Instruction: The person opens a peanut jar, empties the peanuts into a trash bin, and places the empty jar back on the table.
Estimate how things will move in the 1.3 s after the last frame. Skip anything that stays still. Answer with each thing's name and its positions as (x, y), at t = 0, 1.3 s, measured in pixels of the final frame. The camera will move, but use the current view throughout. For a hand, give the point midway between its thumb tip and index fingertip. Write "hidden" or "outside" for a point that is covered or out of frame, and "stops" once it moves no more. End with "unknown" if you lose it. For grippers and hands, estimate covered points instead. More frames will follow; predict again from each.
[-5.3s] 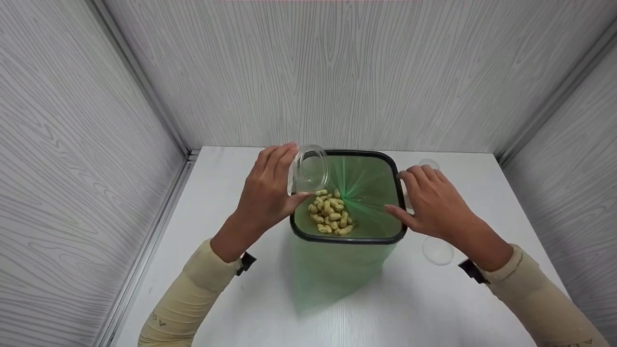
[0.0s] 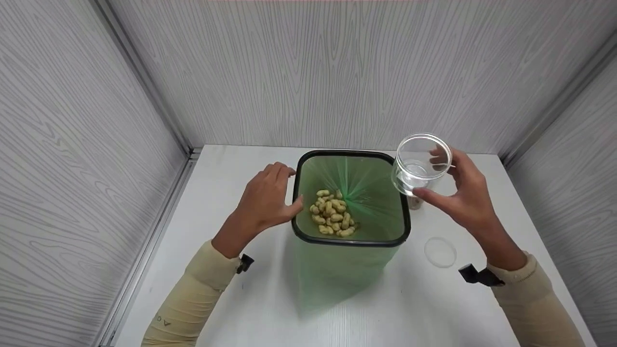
empty clear plastic jar: (420, 166) (433, 171)
right hand: (420, 167) (433, 173)

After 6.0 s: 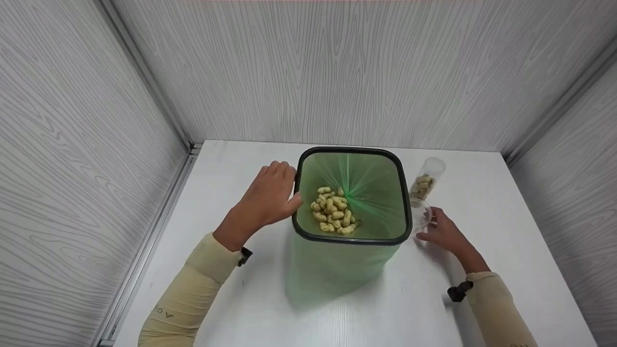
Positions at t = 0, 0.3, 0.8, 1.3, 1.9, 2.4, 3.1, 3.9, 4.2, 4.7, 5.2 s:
clear jar of peanuts: (425, 182) (425, 182) (425, 182) (425, 182) (426, 181) (426, 181) (433, 179) (442, 177) stops
translucent round jar lid: (435, 165) (435, 165) (435, 165) (435, 165) (435, 165) (434, 165) (441, 160) (451, 155) (451, 153) (453, 149) (449, 147)
right hand: (417, 216) (424, 212) (431, 192) (426, 180) (423, 175) (422, 174) (426, 173) (438, 166) stops

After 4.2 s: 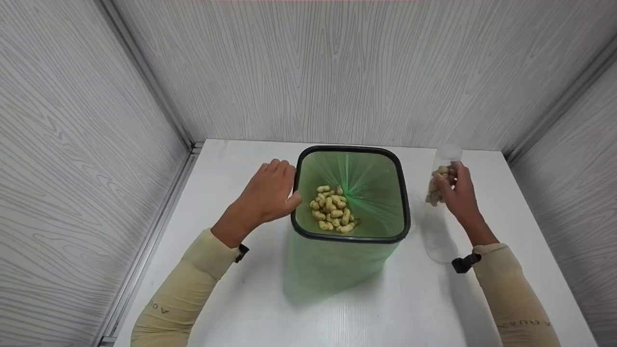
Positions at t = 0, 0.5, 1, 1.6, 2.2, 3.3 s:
clear jar of peanuts: (442, 175) (445, 176) (445, 174) (445, 172) (445, 169) (426, 164)
translucent round jar lid: (450, 151) (452, 148) (448, 145) (445, 142) (440, 139) (414, 144)
left hand: (288, 180) (289, 180) (288, 181) (291, 177) (294, 172) (322, 159)
right hand: (437, 166) (439, 164) (437, 161) (436, 160) (436, 159) (420, 162)

